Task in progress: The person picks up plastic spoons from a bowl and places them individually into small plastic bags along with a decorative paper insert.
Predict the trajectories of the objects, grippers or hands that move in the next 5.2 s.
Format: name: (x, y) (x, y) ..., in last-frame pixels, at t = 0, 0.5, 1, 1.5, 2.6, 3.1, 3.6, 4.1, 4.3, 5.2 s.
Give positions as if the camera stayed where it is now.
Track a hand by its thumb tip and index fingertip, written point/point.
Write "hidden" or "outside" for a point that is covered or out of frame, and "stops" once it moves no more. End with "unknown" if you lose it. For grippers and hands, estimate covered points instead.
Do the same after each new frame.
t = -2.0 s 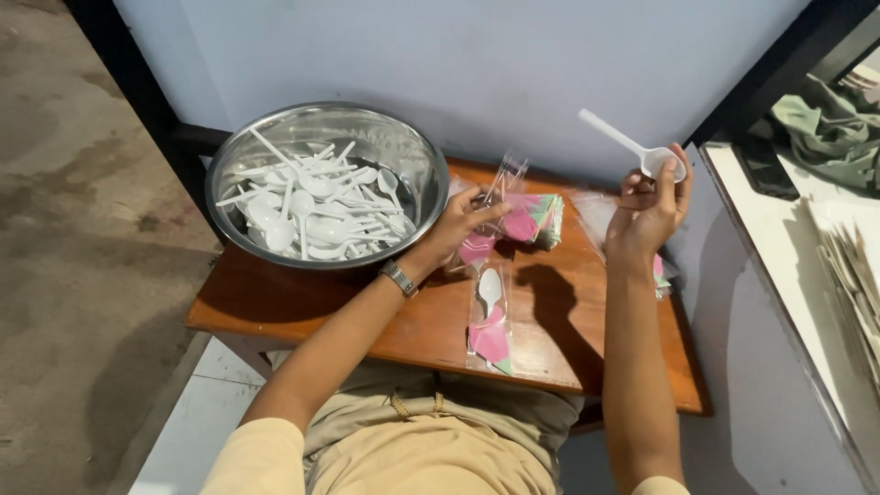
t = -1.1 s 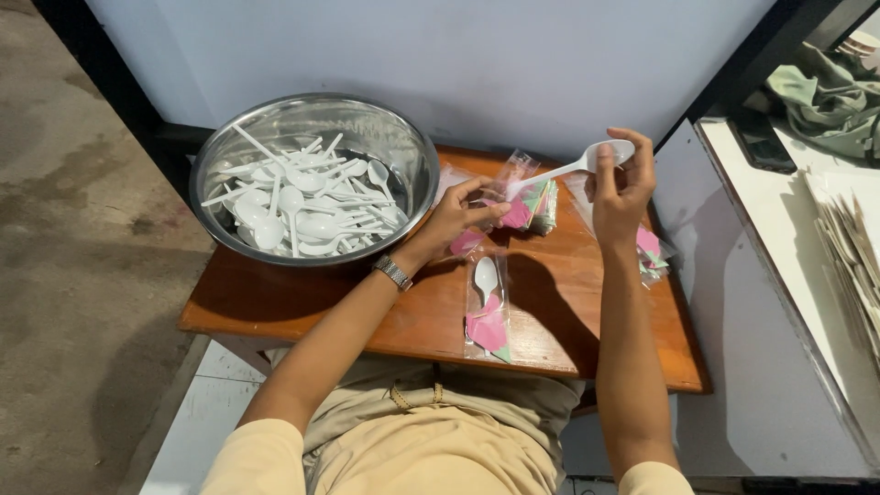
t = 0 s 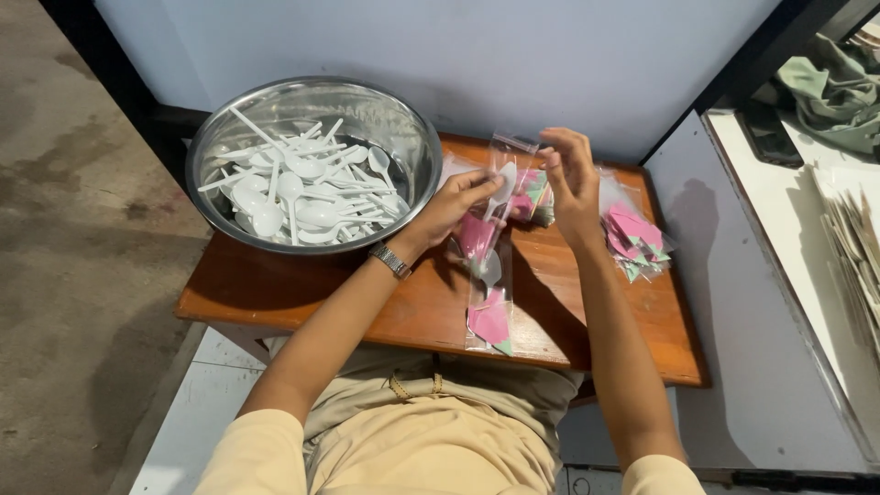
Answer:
white plastic spoon: (495, 202) (484, 215) (563, 169) (563, 168) (560, 186) (555, 189) (544, 151) (550, 158) (553, 160) (567, 169)
clear bag with pink paper insert: (492, 203) (487, 211) (565, 170) (569, 172) (563, 181) (556, 187) (548, 151) (553, 154) (554, 158) (568, 167)
left hand: (508, 184)/(516, 183) (505, 202)/(518, 197) (502, 176)/(531, 201) (511, 193)/(509, 186) (515, 205)/(516, 203) (510, 195)/(511, 201) (503, 175)/(503, 175) (506, 181)/(504, 177) (504, 181)/(506, 180) (520, 211)/(529, 181)
right hand: (554, 152)/(542, 132) (504, 186)/(513, 153) (598, 143)/(611, 127) (600, 145)/(614, 128) (583, 147)/(608, 122) (568, 154)/(596, 122) (513, 229)/(497, 214) (588, 141)/(576, 145) (575, 146)/(575, 150) (578, 157)/(567, 127)

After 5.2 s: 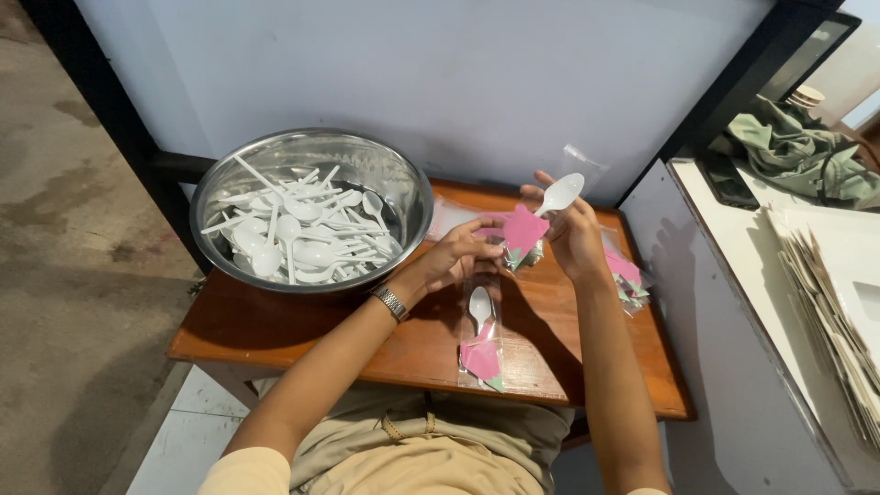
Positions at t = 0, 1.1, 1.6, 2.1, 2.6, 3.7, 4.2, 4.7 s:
white plastic spoon: (542, 210) (474, 302) (466, 326) stops
clear bag with pink paper insert: (543, 209) (477, 304) (469, 323) (467, 339) stops
clear bag with pink paper insert: hidden hidden hidden hidden hidden (491, 227) (506, 194) (471, 238)
left hand: (501, 248)/(509, 221) (505, 267)/(501, 255) (488, 300)/(482, 280) (502, 270)/(491, 264) (505, 272)/(490, 269) (490, 260)/(481, 262) (496, 254)/(492, 255) (479, 211)/(494, 206)
right hand: (552, 200)/(541, 174) (504, 266)/(492, 271) (499, 248)/(493, 261) (536, 195)/(520, 206) (522, 193)/(494, 212) (513, 244)/(514, 240) (536, 203)/(532, 202) (493, 259)/(491, 255)

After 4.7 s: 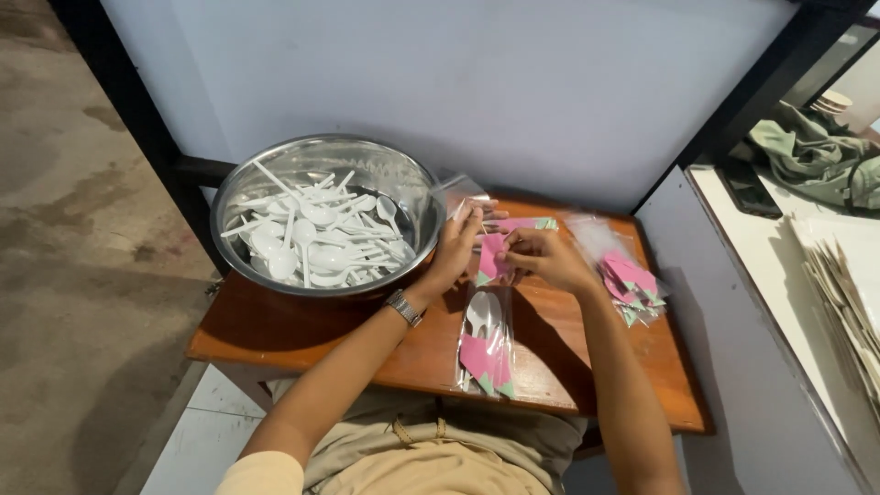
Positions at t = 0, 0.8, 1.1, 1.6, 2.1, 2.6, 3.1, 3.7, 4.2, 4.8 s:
white plastic spoon: hidden hidden hidden hidden hidden hidden (510, 196) (610, 205) (590, 213) (551, 234)
clear bag with pink paper insert: (480, 237) (489, 245) (491, 243) (499, 240) (499, 248) (492, 244) (484, 263) (494, 269) stops
left hand: (488, 210)/(503, 205) (500, 211)/(506, 209) (510, 217)/(510, 209) (514, 235)/(511, 226) (439, 247)/(445, 249) (493, 234)/(498, 237) (505, 236)/(503, 234) (518, 256)/(515, 242) (523, 264)/(524, 240) (522, 262)/(522, 246)
right hand: (501, 258)/(500, 254) (519, 227)/(512, 245) (521, 232)/(514, 239) (537, 214)/(532, 231) (371, 221)/(370, 211) (330, 234)/(326, 226) (546, 172)/(554, 186) (652, 183)/(637, 187) (637, 182)/(614, 192) (575, 191)/(574, 195)

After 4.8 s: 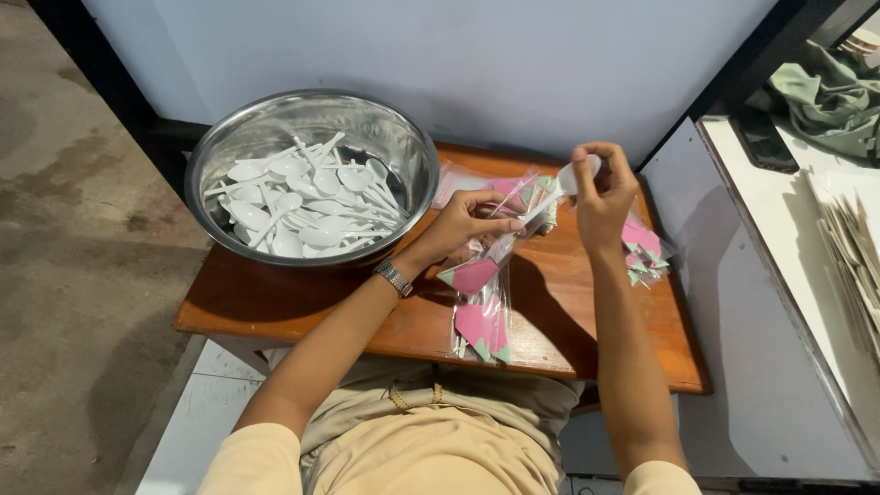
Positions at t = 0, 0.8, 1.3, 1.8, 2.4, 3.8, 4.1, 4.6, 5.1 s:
white plastic spoon: (553, 197) (497, 215) (486, 232) (525, 196) (513, 191) (486, 283) stops
clear bag with pink paper insert: (495, 239) (498, 222) (484, 232) (523, 196) (511, 191) (482, 291) (474, 319) stops
clear bag with pink paper insert: hidden hidden hidden hidden hidden hidden hidden (502, 190) (534, 187)
left hand: (521, 227)/(521, 211) (501, 195)/(507, 188) (501, 199)/(520, 206) (500, 198)/(538, 221) (506, 209)/(501, 199) (515, 224)/(519, 219) (514, 218)/(520, 212) (513, 219)/(515, 214) (521, 241)/(516, 217)
right hand: (580, 149)/(578, 153) (558, 164)/(539, 140) (506, 180)/(512, 171) (565, 154)/(571, 147) (568, 154)/(530, 152) (522, 203)/(521, 199) (524, 193)/(523, 192) (527, 212)/(521, 203) (539, 185)/(534, 175)

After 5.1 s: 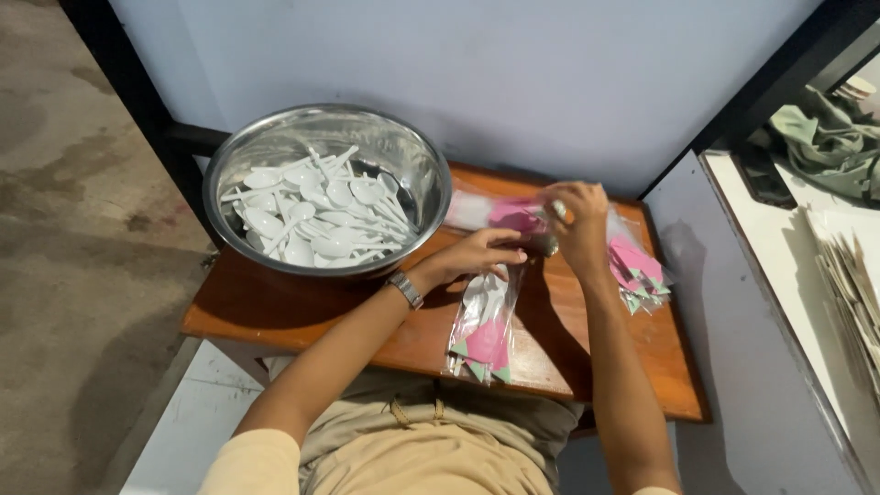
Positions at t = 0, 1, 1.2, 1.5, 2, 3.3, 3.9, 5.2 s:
white plastic spoon: hidden hidden hidden hidden (377, 155) (563, 193) (553, 206) (580, 191)
clear bag with pink paper insert: (539, 208) (487, 226) (487, 218) (492, 224) (486, 217) (500, 235) (505, 237) (519, 231)
left hand: (525, 259)/(520, 235) (489, 218)/(495, 221) (493, 221)/(499, 223) (489, 220)/(493, 220) (494, 209)/(494, 207) (516, 242)/(510, 221) (510, 231)/(513, 221) (513, 259)/(520, 232)
right hand: (543, 205)/(540, 196) (448, 201)/(472, 226) (378, 203)/(374, 197) (366, 207)/(349, 190) (369, 179)/(375, 167) (581, 182)/(612, 151) (562, 195)/(596, 154) (507, 279)/(511, 258)

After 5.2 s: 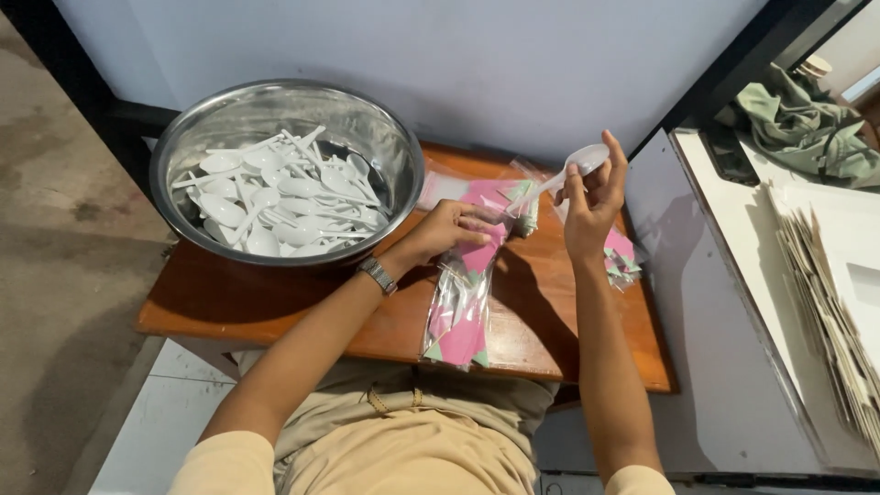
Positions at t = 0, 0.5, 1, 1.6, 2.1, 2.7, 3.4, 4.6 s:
white plastic spoon: (557, 179) (552, 191) (530, 196) (541, 187) (523, 199) (490, 222) (491, 213) (522, 174)
clear bag with pink paper insert: (498, 220) (498, 227) (495, 231) (493, 219) (491, 225) (485, 231) (492, 213) (527, 166)
left hand: (493, 248)/(498, 221) (496, 254)/(502, 226) (500, 221)/(504, 221) (497, 218)/(504, 220) (496, 218)/(501, 225) (501, 232)/(499, 215) (502, 221)/(497, 187) (514, 222)/(503, 213)
right hand: (486, 268)/(490, 247) (569, 175)/(597, 141) (545, 181)/(570, 146) (550, 177)/(580, 145) (536, 184)/(565, 148) (520, 189)/(519, 177) (502, 198)/(510, 213) (527, 176)/(538, 164)

